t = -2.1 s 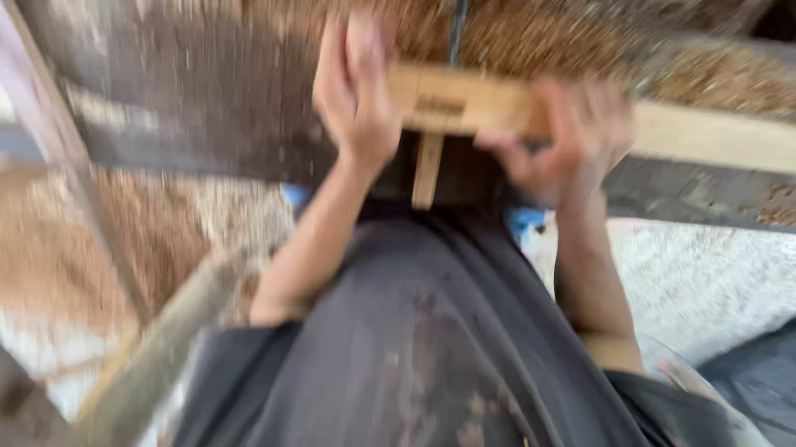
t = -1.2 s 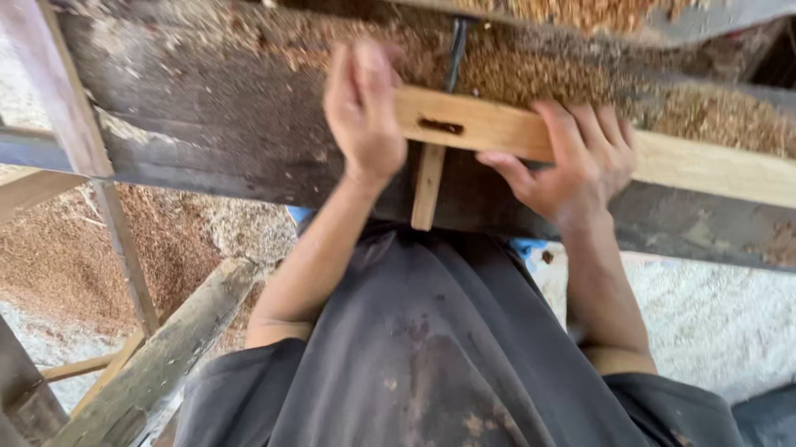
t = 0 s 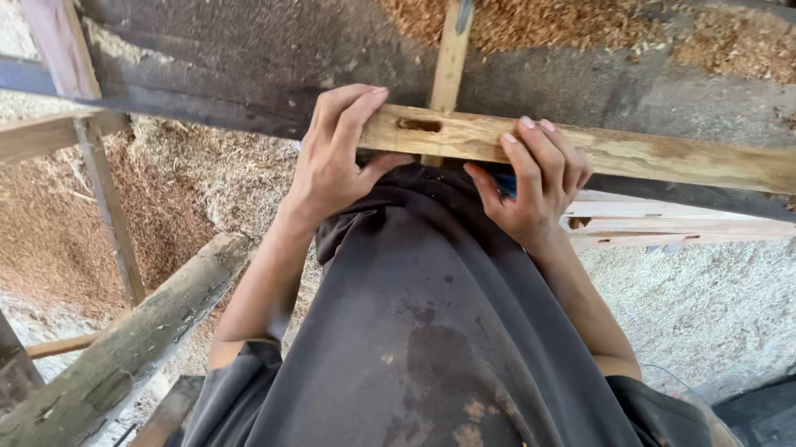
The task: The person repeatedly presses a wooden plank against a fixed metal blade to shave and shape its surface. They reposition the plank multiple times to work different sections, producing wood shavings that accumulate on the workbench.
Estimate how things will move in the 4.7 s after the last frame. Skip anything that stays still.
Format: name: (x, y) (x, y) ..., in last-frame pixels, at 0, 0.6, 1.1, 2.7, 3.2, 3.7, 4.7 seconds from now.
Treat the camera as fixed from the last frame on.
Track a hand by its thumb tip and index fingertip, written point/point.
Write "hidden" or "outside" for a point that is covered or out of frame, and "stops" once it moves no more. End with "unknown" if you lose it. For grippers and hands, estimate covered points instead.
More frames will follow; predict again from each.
pale wooden plank with slots: (585, 149) (656, 196) (478, 199) (74, 250) stops
reddish wooden plank with pencil marks: hidden hidden hidden hidden hidden outside (94, 243)
left hand: (407, 157)/(382, 91) (403, 172)/(383, 128) (314, 214)/(284, 182) (63, 196)/(63, 194) unknown
right hand: (467, 168)/(505, 143) (613, 195)/(706, 181) (632, 137)/(680, 128) (307, 210)/(292, 180) (297, 211)/(282, 182) (33, 249)/(17, 203) (408, 173)/(409, 134)

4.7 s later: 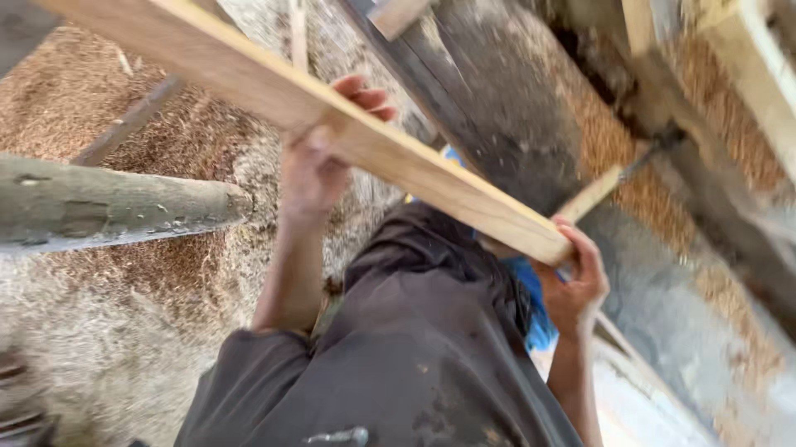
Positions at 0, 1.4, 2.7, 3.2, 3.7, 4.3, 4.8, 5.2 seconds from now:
reddish wooden plank with pencil marks: (305, 112) (521, 156) (550, 120) (551, 117) (548, 118) (557, 110) (557, 103) (543, 108)
left hand: (329, 134)/(357, 78) (541, 247)/(551, 202) (557, 171)/(557, 148) (564, 167)/(561, 147) (565, 166)/(558, 149) (580, 164)/(570, 142) (566, 149)/(580, 134) (559, 167)/(569, 150)
right hand: (531, 254)/(564, 229) (585, 298)/(625, 286) (684, 256)/(630, 238) (687, 251)/(633, 237) (684, 256)/(631, 244) (697, 243)/(650, 234) (697, 237)/(658, 228) (685, 245)/(644, 240)

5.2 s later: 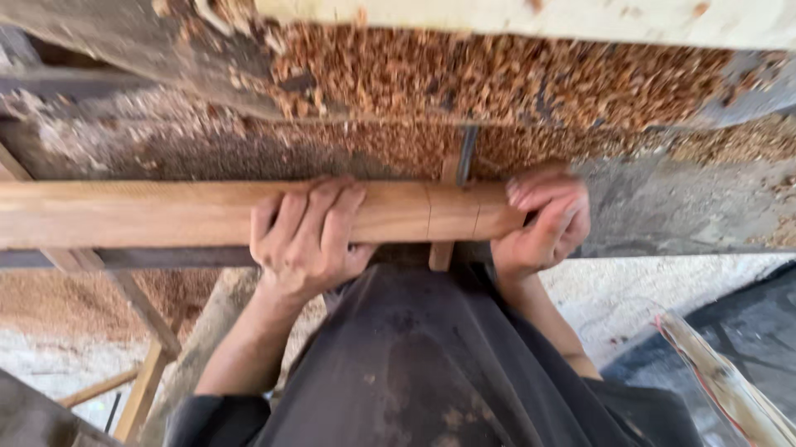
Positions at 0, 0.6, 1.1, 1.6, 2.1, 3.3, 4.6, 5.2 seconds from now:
reddish wooden plank with pencil marks: (264, 214) (277, 208) (279, 205) (278, 212) (285, 203) (290, 210) (301, 203) (297, 217)
left hand: (359, 215)/(352, 185) (376, 207)/(352, 183) (372, 200)/(355, 176) (363, 208)/(355, 176) (362, 204)/(355, 177) (378, 219)/(365, 188) (388, 198)/(365, 172) (401, 220)/(379, 189)
right hand: (577, 205)/(528, 205) (590, 195)/(536, 199) (601, 192)/(548, 192) (576, 185)/(540, 194) (586, 186)/(547, 194) (589, 197)/(551, 205) (604, 175)/(571, 186) (598, 193)/(563, 205)

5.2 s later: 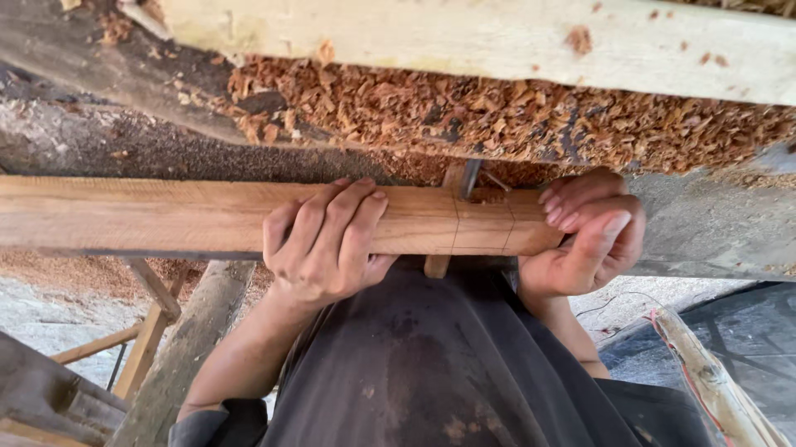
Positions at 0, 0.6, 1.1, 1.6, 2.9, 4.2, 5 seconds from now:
reddish wooden plank with pencil marks: (280, 217) (282, 215) (281, 213) (288, 212) (278, 206) (307, 205) (291, 196)
left hand: (395, 226)/(373, 190) (392, 225)/(380, 189) (402, 216)/(377, 185) (409, 211)/(377, 175) (399, 207)/(365, 174) (384, 212)/(367, 174) (387, 210)/(369, 165)
right hand: (619, 217)/(576, 223) (629, 217)/(584, 222) (634, 211)/(596, 216) (658, 189)/(615, 193) (625, 191)/(580, 201) (629, 177)/(594, 189) (643, 189)/(602, 197)

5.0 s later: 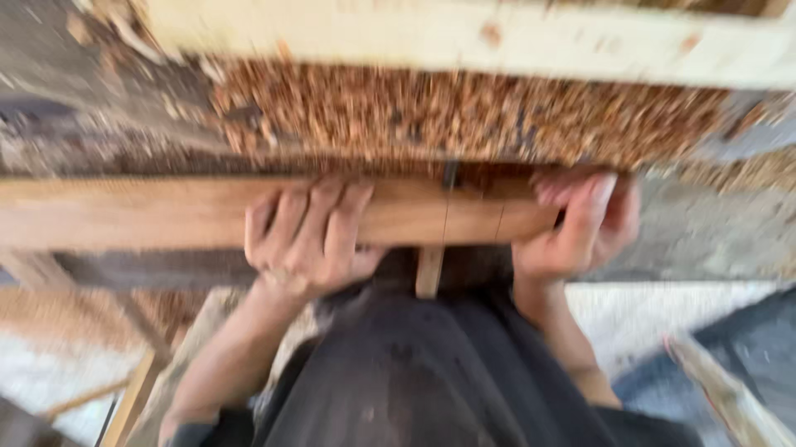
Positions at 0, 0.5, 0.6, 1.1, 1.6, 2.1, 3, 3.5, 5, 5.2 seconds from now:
reddish wooden plank with pencil marks: (280, 214) (292, 213) (293, 215) (271, 221) (271, 224) (264, 223) (279, 214) (261, 214) (362, 250) (406, 268)
left hand: (373, 224)/(354, 183) (378, 224)/(345, 178) (366, 222)/(341, 184) (346, 221)/(320, 185) (353, 235)/(330, 205) (343, 237)/(323, 204) (377, 221)/(359, 184) (323, 216)/(316, 187) (287, 262)/(220, 237) (370, 265)/(335, 244)
right hand: (611, 189)/(576, 202) (584, 193)/(558, 200) (575, 188)/(548, 200) (537, 199)/(521, 203) (523, 227)/(509, 230) (528, 217)/(516, 221) (604, 203)/(588, 195) (549, 191)/(540, 188) outside/(779, 246) unknown

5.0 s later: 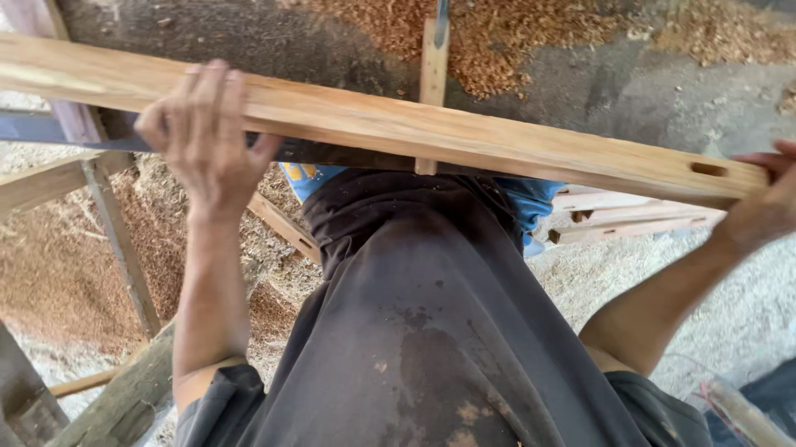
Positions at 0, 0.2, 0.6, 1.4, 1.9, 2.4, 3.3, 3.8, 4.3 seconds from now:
reddish wooden plank with pencil marks: (367, 122) (406, 129) (468, 123) (440, 126) (440, 93) (439, 88) (443, 66) (458, 89) (448, 89)
left hand: (297, 112)/(241, 51) (373, 136)/(342, 79) (394, 147)/(374, 94) (356, 136)/(353, 122) (344, 97)/(345, 66) (338, 89)/(347, 64) (335, 57)/(346, 32) (351, 93)/(350, 59) (347, 90)/(358, 59)

